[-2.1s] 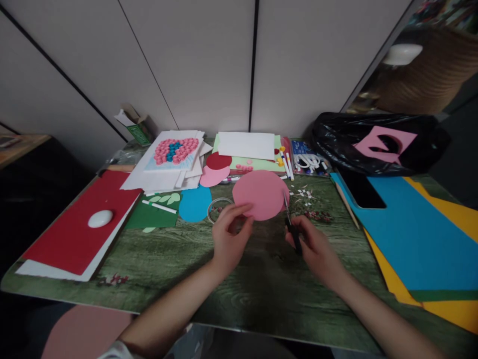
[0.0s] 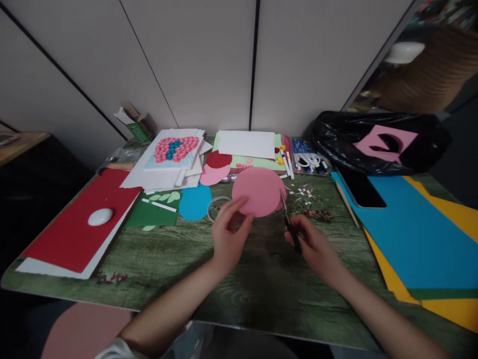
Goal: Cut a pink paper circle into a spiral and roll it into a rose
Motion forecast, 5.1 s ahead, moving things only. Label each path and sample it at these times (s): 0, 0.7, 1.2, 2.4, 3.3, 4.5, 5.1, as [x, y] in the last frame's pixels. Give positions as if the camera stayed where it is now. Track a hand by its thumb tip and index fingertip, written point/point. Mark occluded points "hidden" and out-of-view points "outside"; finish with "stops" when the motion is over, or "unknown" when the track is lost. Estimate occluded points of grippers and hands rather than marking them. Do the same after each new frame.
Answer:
left hand: [251, 215]/[248, 199] [255, 219]/[253, 202] [254, 218]/[256, 209] [254, 219]/[254, 202] [251, 214]/[251, 200] [252, 216]/[254, 207] [250, 214]/[247, 199]

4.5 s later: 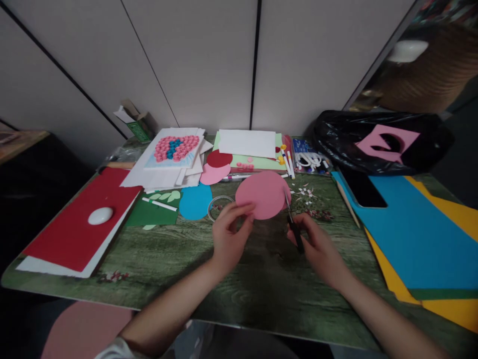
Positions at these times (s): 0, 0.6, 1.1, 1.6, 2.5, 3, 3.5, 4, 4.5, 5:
pink paper circle: [261, 194] [257, 193] [264, 199] [263, 198] [260, 197] [261, 198] [259, 196] [257, 195] [251, 192] [257, 197]
left hand: [253, 216]/[255, 207] [251, 214]/[248, 198] [254, 217]/[254, 201] [253, 217]/[254, 203] [252, 216]/[249, 197] [252, 215]/[251, 198] [247, 212]/[249, 200] [243, 211]/[247, 197] [243, 209]/[247, 195] [250, 214]/[252, 200]
right hand: [287, 230]/[291, 232] [287, 232]/[292, 234] [288, 230]/[292, 231] [289, 230]/[293, 234] [287, 232]/[292, 234] [290, 231]/[293, 231] [293, 232]/[297, 233] [294, 231]/[301, 234] [298, 232]/[303, 235] [295, 230]/[300, 234]

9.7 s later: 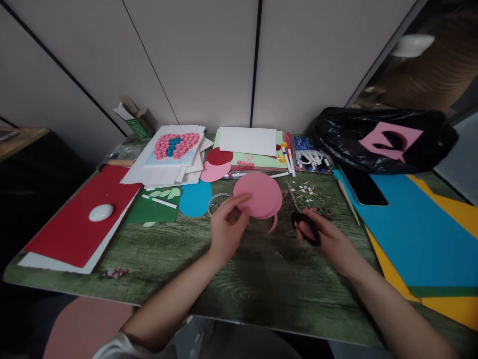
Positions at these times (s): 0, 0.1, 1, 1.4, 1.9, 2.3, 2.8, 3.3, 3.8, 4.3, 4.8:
pink paper circle: [257, 194] [258, 194] [258, 196] [249, 189] [256, 193] [260, 198] [259, 197] [258, 194] [257, 194] [262, 199] [260, 195]
black-handled scissors: [299, 216] [307, 209] [315, 200] [293, 224] stops
left hand: [248, 209]/[251, 196] [248, 209]/[251, 196] [248, 210]/[252, 196] [243, 205]/[240, 190] [249, 209]/[248, 195] [252, 214]/[254, 199] [251, 212]/[255, 201] [249, 211]/[251, 197] [254, 213]/[250, 194] [257, 216]/[256, 196] [254, 213]/[256, 202]
right hand: [297, 222]/[300, 230] [308, 210]/[303, 219] [328, 202]/[310, 213] [300, 235]/[292, 239] [295, 229]/[293, 235] stops

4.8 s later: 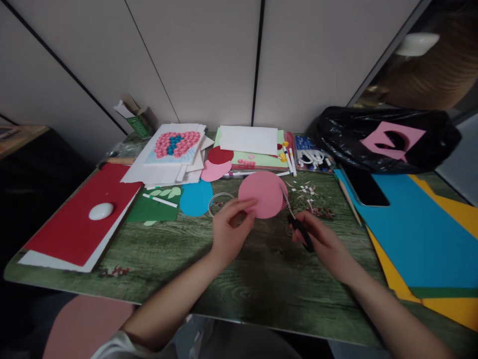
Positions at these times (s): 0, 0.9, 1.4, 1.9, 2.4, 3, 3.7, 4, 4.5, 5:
left hand: [255, 212]/[258, 202] [258, 215]/[255, 196] [258, 216]/[257, 198] [255, 213]/[255, 197] [255, 212]/[252, 193] [257, 216]/[258, 198] [254, 212]/[254, 197] [254, 212]/[251, 194] [257, 214]/[254, 196] [256, 214]/[258, 203]

